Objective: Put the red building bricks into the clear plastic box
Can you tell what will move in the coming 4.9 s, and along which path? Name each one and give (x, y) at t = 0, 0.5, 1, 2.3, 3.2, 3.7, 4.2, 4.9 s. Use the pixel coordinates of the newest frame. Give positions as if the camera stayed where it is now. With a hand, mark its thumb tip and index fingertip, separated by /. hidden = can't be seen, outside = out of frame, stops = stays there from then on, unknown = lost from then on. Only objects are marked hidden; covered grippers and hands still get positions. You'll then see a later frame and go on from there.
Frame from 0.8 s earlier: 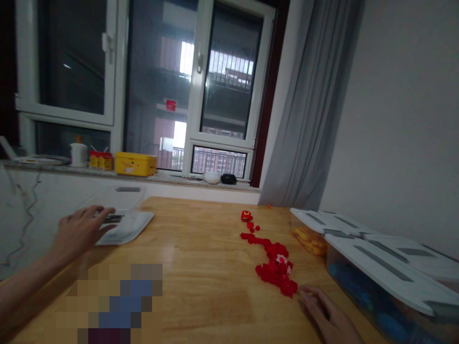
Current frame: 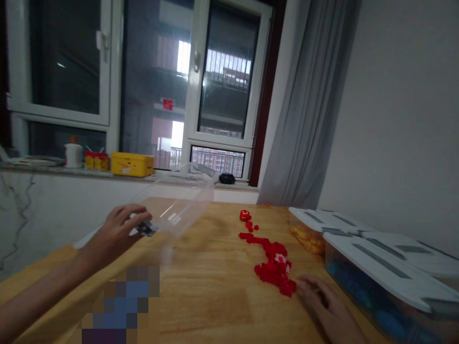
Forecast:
clear plastic box: (178, 203) (227, 271) (226, 285) (216, 288) stops
left hand: (140, 221)/(148, 217) (168, 270)/(181, 279) (172, 277)/(183, 267) (161, 259)/(180, 265) (166, 260)/(190, 247) (164, 260)/(186, 247) (165, 260)/(183, 247) (161, 260)/(181, 247)
right hand: (300, 282)/(297, 281) (279, 210)/(271, 212) (257, 221)/(243, 231) (253, 235)/(247, 246) (262, 253)/(261, 243) unknown

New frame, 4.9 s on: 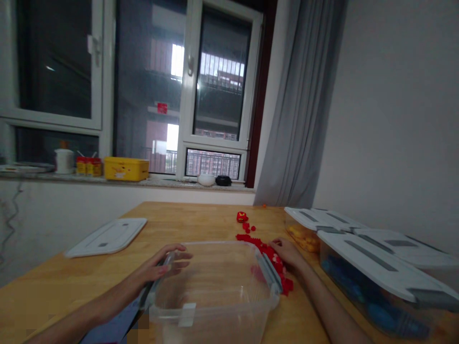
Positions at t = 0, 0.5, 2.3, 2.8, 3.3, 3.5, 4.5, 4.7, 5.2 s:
large red brick with pegs: (277, 245) (278, 245) (273, 220) (245, 254) (246, 266) (247, 266) (193, 305) stops
right hand: (270, 242)/(270, 246) (271, 245)/(271, 249) (277, 215)/(270, 221) (247, 240)/(241, 237) (240, 257)/(238, 244) (242, 258)/(238, 241) (248, 235)/(248, 234) (256, 243)/(254, 237) (265, 249)/(264, 247)

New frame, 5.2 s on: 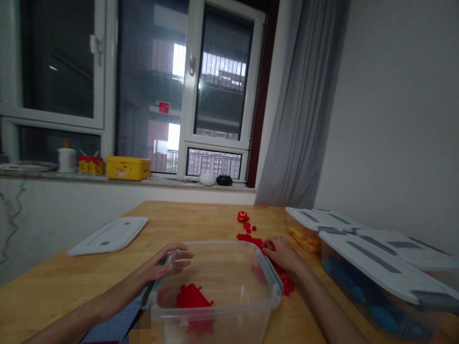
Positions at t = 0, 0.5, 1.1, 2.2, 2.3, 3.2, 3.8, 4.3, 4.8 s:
round red brick: hidden hidden (270, 240) (261, 230) (258, 230) (246, 245) (246, 246) (245, 282) (245, 302)
right hand: (266, 249)/(265, 247) (268, 254)/(267, 254) (265, 241)/(263, 238) (257, 230)/(256, 228) (256, 229)/(255, 228) (249, 241)/(242, 240) (249, 243)/(241, 241) (249, 243)/(241, 241) (249, 236)/(244, 234)

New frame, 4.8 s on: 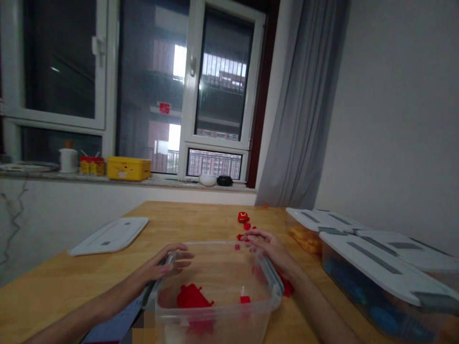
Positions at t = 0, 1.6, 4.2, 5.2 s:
rectangular red brick: hidden hidden (256, 234) (251, 254)
right hand: (249, 237)/(244, 235) (260, 269)/(254, 268) (260, 229)/(261, 224) (251, 243)/(250, 233)

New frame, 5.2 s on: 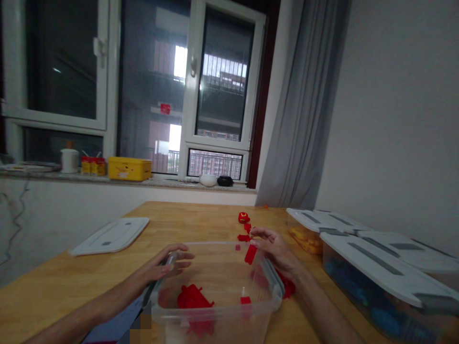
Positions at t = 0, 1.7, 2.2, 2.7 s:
rectangular red brick: (251, 254) (230, 304) stops
right hand: (251, 243)/(251, 234) (251, 238)/(250, 236) (250, 255)/(248, 249) (256, 271)/(253, 267)

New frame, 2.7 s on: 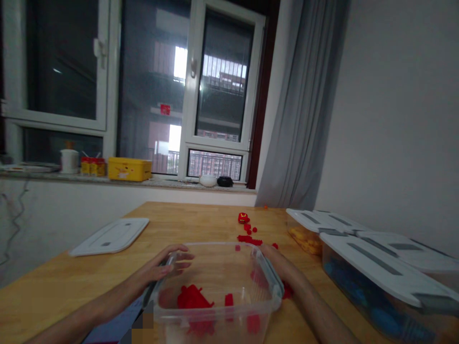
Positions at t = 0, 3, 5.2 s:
small red brick: hidden (253, 240) (249, 253)
right hand: (256, 272)/(253, 268) (249, 245)/(249, 238) (249, 253)/(246, 240)

